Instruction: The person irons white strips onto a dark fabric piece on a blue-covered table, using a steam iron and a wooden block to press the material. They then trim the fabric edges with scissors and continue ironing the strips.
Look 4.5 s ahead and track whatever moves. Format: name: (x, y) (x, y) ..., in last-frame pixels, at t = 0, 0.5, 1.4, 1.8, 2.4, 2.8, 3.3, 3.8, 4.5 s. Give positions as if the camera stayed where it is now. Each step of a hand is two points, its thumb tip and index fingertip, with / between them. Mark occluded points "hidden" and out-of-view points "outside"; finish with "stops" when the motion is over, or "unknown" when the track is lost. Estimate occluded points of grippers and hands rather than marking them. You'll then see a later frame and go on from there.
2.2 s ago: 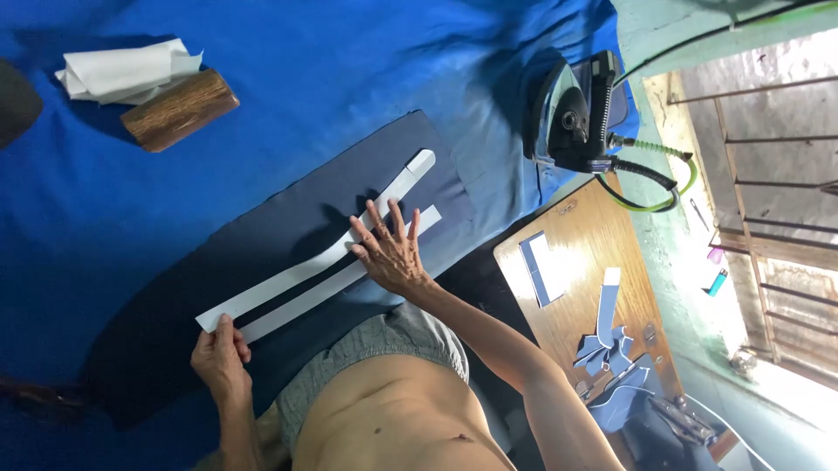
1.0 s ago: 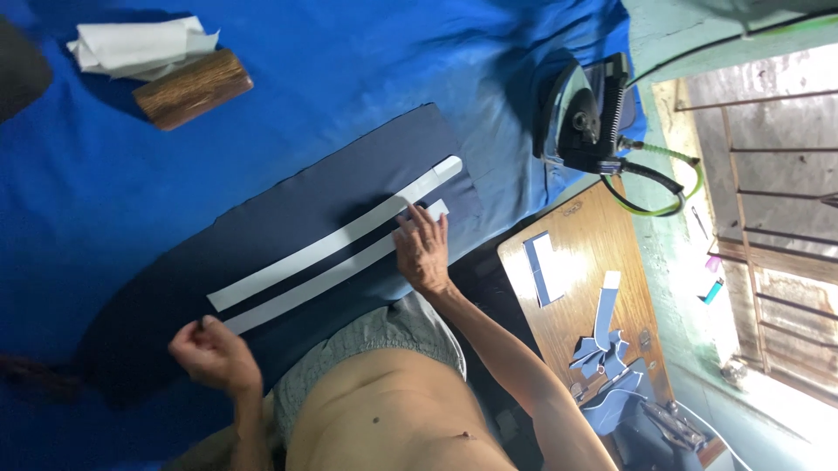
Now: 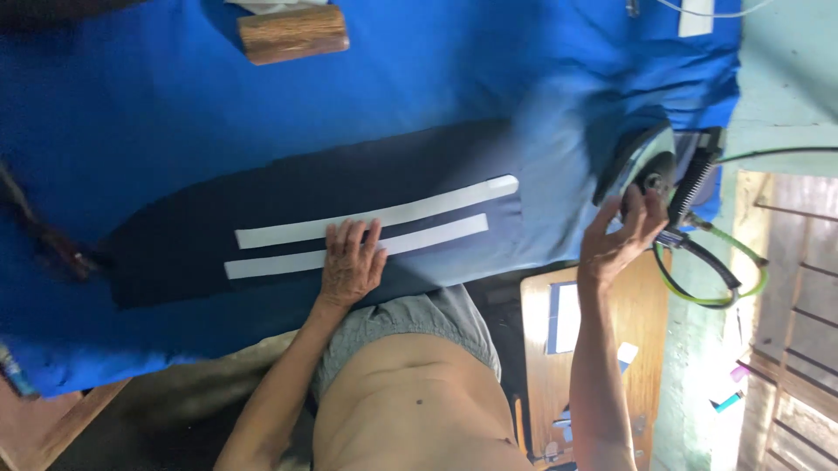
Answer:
steam iron: (655, 177) (659, 181) (645, 190) (481, 230) (463, 229) (439, 227) (458, 227) (505, 235) (406, 226)
left hand: (386, 252)/(381, 223) (388, 251)/(383, 221) (390, 252)/(385, 221) (387, 253)/(383, 222) (241, 260)/(225, 242) (229, 259)/(211, 245) (342, 262)/(340, 238) (341, 263)/(338, 242) (321, 263)/(317, 241)
right hand: (617, 198)/(629, 187) (677, 178)/(709, 176) (663, 146)/(672, 164) (471, 249)/(491, 223) (439, 251)/(462, 230) (418, 255)/(433, 238) (441, 252)/(455, 233) (487, 249)/(508, 236) (384, 264)/(403, 244)

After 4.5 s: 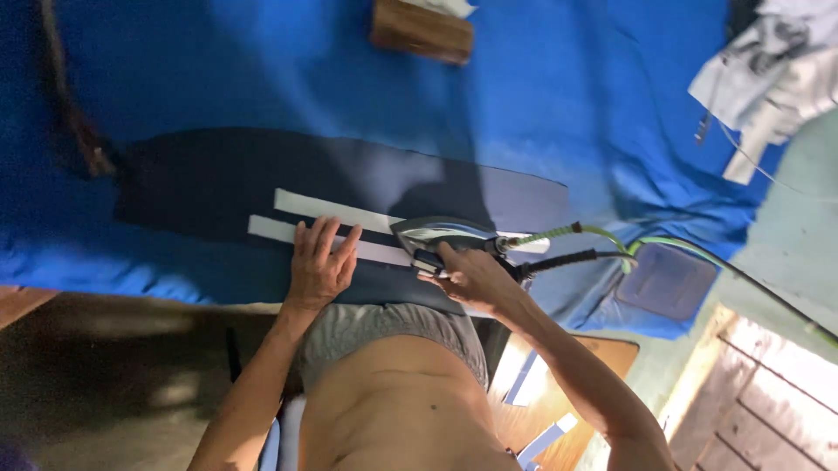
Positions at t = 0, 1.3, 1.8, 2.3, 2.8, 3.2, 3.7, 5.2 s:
steam iron: (452, 249) (443, 246) (442, 247) (442, 243) (439, 240) (440, 240) (407, 241) (309, 201)
left hand: (354, 251)/(360, 228) (316, 244)/(321, 221) (289, 235)/(298, 216) (285, 228)/(294, 213) (297, 209)/(281, 198) (292, 205)/(277, 198) (286, 205)/(275, 199) (217, 117)/(220, 116)
right hand: (423, 278)/(445, 265) (428, 277)/(433, 256) (430, 275)/(434, 255) (427, 272)/(436, 257) (427, 274)/(438, 257) (423, 273)/(437, 256) (387, 277)/(394, 263) (273, 226)/(282, 213)

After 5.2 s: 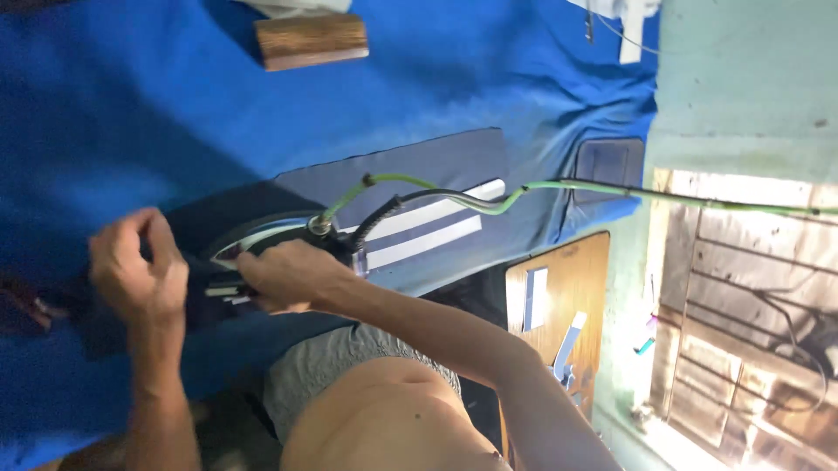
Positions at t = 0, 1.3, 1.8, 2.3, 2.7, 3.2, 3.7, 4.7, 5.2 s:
steam iron: (281, 253) (296, 259) (299, 257) (304, 260) (306, 259) (295, 266) (279, 261) (272, 261) (271, 261)
wooden block: (312, 41) (149, 168) (137, 179) (131, 178) (125, 177) (119, 183) (97, 201) (90, 210) (80, 213)
left hand: (151, 217)/(153, 215) (173, 184)/(148, 146) (166, 195)/(136, 160) (158, 194)/(125, 157) (149, 188)/(113, 155) (150, 193)/(113, 160) (143, 204)/(99, 164) (129, 211)/(86, 179) (116, 220)/(79, 180)
right hand: (261, 291)/(263, 276) (261, 288)/(262, 286) (265, 291)/(267, 295) (277, 295)/(279, 296) (278, 304)/(281, 302) (278, 293)/(271, 290) (255, 303)/(259, 268) (244, 298)/(253, 268) (247, 290)/(262, 269)

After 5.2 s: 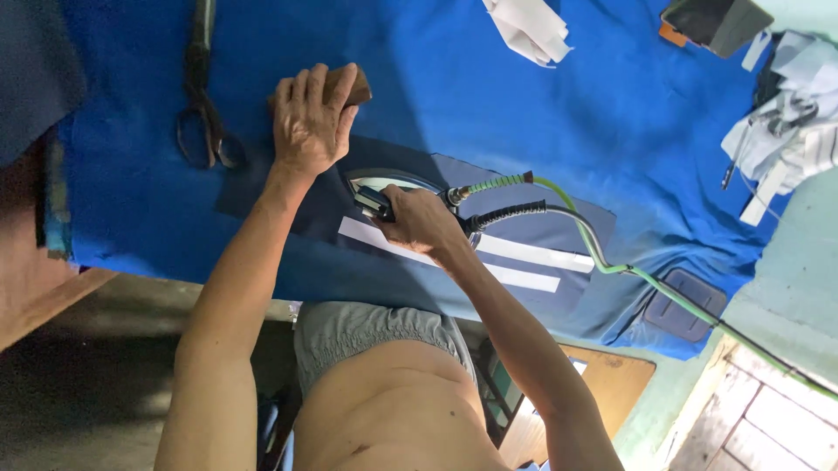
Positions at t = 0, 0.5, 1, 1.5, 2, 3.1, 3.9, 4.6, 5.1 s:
steam iron: (406, 207) (403, 203) (405, 203) (403, 201) (402, 201) (408, 200) (406, 199) (506, 240) (493, 245)
wooden block: (323, 90) (326, 87) (322, 88) (325, 87) (324, 87) (331, 86) (328, 87) (379, 203) (390, 173)
left hand: (354, 106)/(352, 66) (356, 101)/(350, 63) (354, 101)/(348, 63) (358, 101)/(349, 62) (358, 99)/(348, 62) (365, 99)/(346, 58) (362, 100)/(342, 58) (396, 221)/(418, 190) (419, 192)/(414, 152)
right hand: (376, 218)/(395, 209) (376, 218)/(393, 207) (372, 217)/(391, 203) (373, 217)/(393, 207) (368, 216)/(390, 206) (366, 215)/(392, 207) (366, 216)/(391, 206) (483, 262)/(499, 247) (462, 271)/(477, 257)

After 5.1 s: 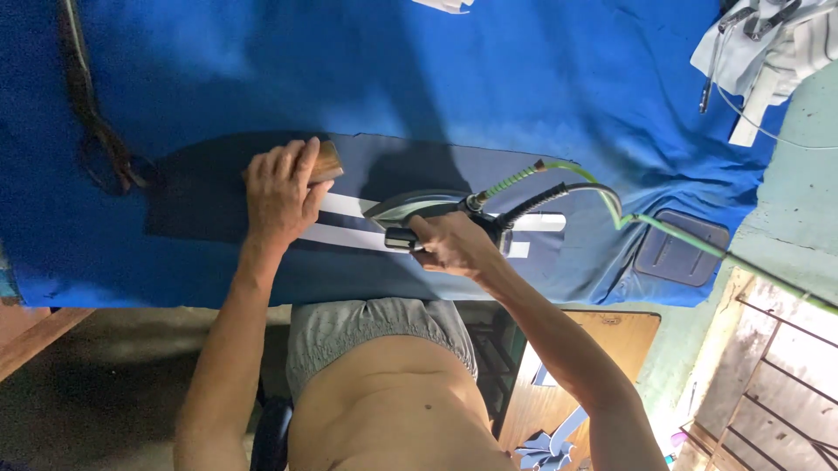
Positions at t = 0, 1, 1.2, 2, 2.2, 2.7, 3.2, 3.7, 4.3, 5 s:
steam iron: (436, 222) (422, 216) (421, 215) (421, 214) (421, 214) (419, 214) (420, 214) (418, 215) (431, 216) (402, 216)
right hand: (409, 255)/(422, 238) (403, 244)/(414, 231) (404, 244)/(412, 230) (402, 242)/(407, 226) (401, 244)/(411, 227) (400, 238)/(415, 226) (382, 230)/(393, 216) (380, 252)/(396, 225) (411, 249)/(423, 234) (380, 249)/(389, 231)

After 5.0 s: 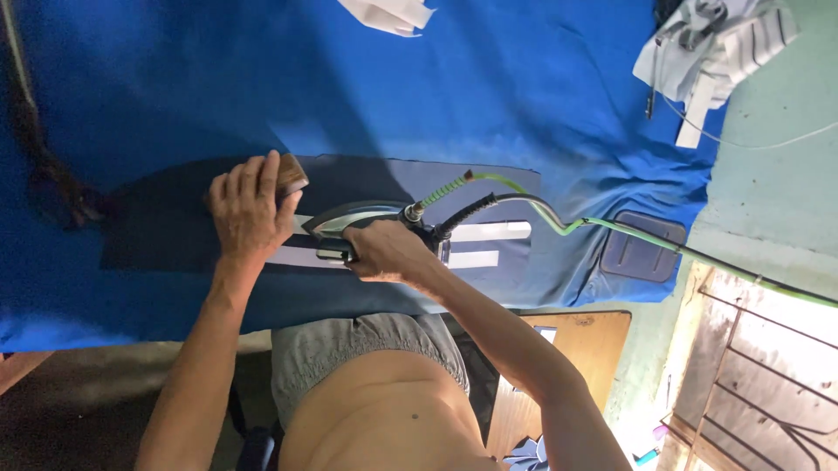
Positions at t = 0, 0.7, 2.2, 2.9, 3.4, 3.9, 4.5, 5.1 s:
steam iron: (372, 233) (457, 225) (469, 225) (475, 234) stops
wooden block: (261, 183) (347, 232) (378, 210) (379, 213) (384, 219) stops
left hand: (300, 195)/(277, 153) (380, 247)/(390, 216) (414, 217)/(412, 190) (417, 226)/(417, 202) (361, 283)/(361, 267) (229, 285)/(226, 267) (115, 253)/(118, 234) (386, 256)/(383, 216)
right hand: (350, 268)/(358, 249) (444, 248)/(454, 237) (447, 257)/(456, 240) (525, 266)/(526, 235) (480, 266)/(501, 261) (476, 260)/(485, 257) (475, 264)/(483, 251) (461, 265)/(469, 236)

